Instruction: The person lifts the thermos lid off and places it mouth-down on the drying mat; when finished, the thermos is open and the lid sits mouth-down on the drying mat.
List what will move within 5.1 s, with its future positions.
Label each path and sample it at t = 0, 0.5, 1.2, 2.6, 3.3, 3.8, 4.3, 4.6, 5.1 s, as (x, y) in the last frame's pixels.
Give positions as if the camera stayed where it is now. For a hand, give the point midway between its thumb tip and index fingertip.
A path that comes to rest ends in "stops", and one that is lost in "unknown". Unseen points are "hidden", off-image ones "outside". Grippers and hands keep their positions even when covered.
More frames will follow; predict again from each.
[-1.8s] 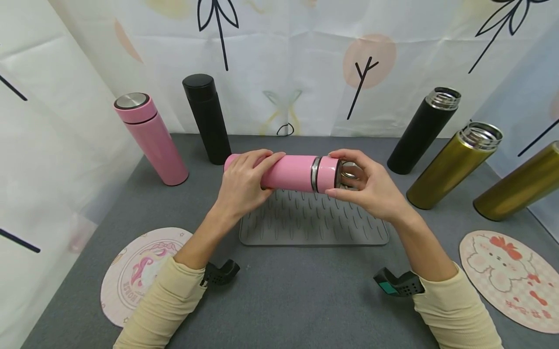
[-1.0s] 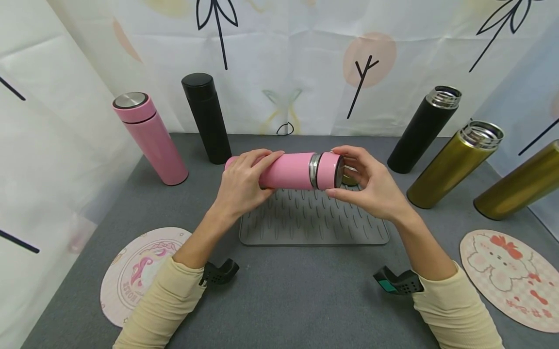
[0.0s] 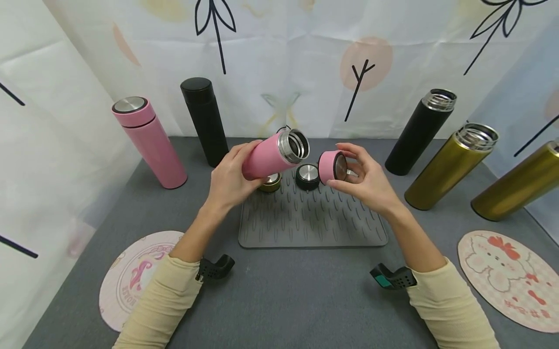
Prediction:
pink thermos body: (271, 156) (263, 141) (252, 124) (251, 124) (256, 127) stops
pink lid with steel top: (333, 167) (325, 175) (309, 192) (274, 206) (269, 207) stops
left hand: (262, 161) (256, 149) (250, 130) (246, 121) (251, 126) (250, 126) (251, 126) (252, 127) (244, 137)
right hand: (333, 165) (323, 174) (304, 189) (265, 205) stops

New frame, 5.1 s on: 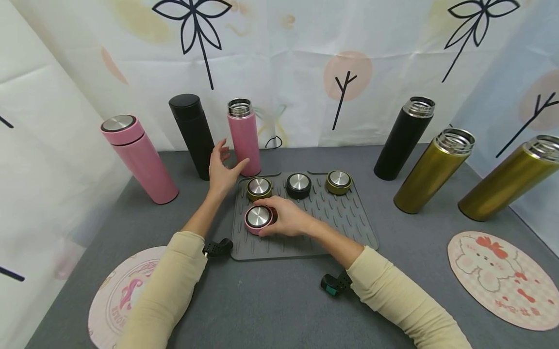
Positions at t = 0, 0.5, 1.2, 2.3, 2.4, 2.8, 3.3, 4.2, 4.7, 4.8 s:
black thermos body: (197, 144) (197, 144) (197, 144) (198, 144) (197, 143) (199, 143) (222, 162) (247, 190) (244, 194) (244, 195)
all-black thermos lid: (186, 106) (186, 106) (186, 106) (186, 107) (186, 105) (190, 107) (242, 140) (297, 188) (296, 192) (296, 194)
left hand: (233, 148) (214, 156) (191, 150) (195, 140) (195, 139) (200, 141) (221, 161) (252, 191) stops
right hand: (254, 219) (257, 216) (277, 195) (291, 206) (290, 206) (287, 204) (287, 195) (299, 185) (298, 194) (298, 197)

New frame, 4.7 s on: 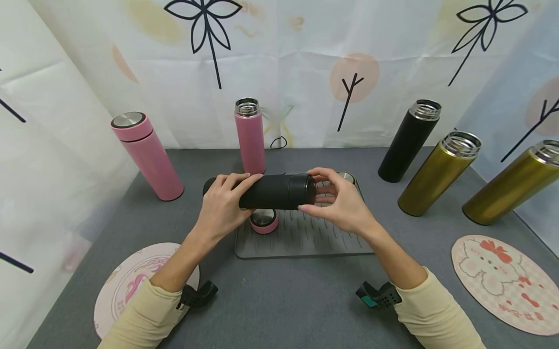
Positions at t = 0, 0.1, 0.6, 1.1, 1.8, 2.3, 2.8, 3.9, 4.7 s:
right hand: (304, 193) (304, 196) (303, 186) (302, 192) (306, 195) (305, 186) (303, 194) (303, 208) (304, 193)

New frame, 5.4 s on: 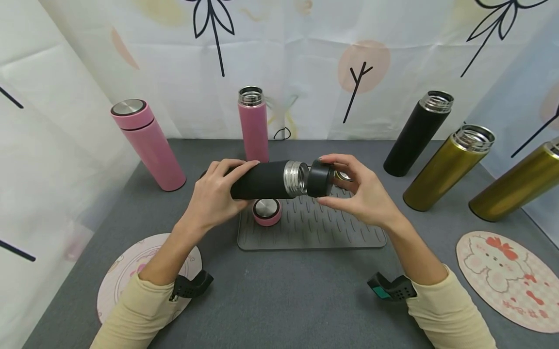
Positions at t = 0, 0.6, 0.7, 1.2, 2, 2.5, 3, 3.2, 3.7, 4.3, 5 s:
black thermos body: (258, 180) (256, 169) (254, 167) (234, 150) (220, 143) (217, 138) (215, 135) stops
all-black thermos lid: (321, 179) (323, 180) (323, 181) (322, 183) (320, 195) (317, 201) (315, 207) stops
left hand: (252, 181) (244, 174) (242, 172) (228, 159) (217, 146) (213, 139) (211, 136) (211, 135) (213, 132) (213, 132) (209, 148)
right hand: (321, 183) (320, 181) (319, 182) (319, 182) (314, 192) (310, 198) (307, 206) stops

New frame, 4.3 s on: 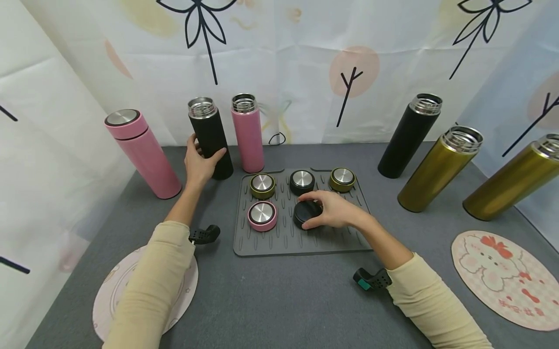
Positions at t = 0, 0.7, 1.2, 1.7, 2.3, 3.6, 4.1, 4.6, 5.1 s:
pink thermos body: (149, 162) (149, 162) (149, 162) (149, 162) (149, 162) (155, 163) (184, 167) (219, 175) (235, 183)
pink lid with steel top: (125, 123) (125, 123) (125, 123) (125, 123) (125, 123) (144, 125) (196, 140) (249, 164) (277, 178)
left hand: (207, 139) (203, 155) (197, 165) (171, 179) (140, 173) (156, 160) (183, 166) (215, 176) (231, 181)
right hand: (299, 213) (300, 213) (301, 208) (310, 194) (300, 196) (282, 196) (278, 182) (264, 170) (273, 174)

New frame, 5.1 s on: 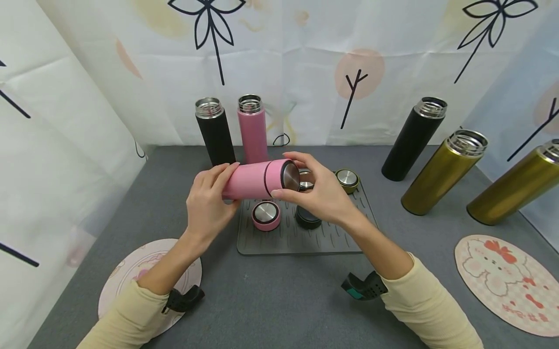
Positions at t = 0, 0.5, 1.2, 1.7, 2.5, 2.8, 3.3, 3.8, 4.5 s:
pink lid with steel top: (283, 177) (296, 190) (292, 191) (296, 195) (296, 191) stops
left hand: (236, 180) (242, 187) (240, 188) (242, 190) (244, 188) (242, 187) stops
right hand: (278, 174) (291, 189) (292, 187) (292, 191) (293, 184) (292, 186) (290, 191) (295, 180) (290, 192)

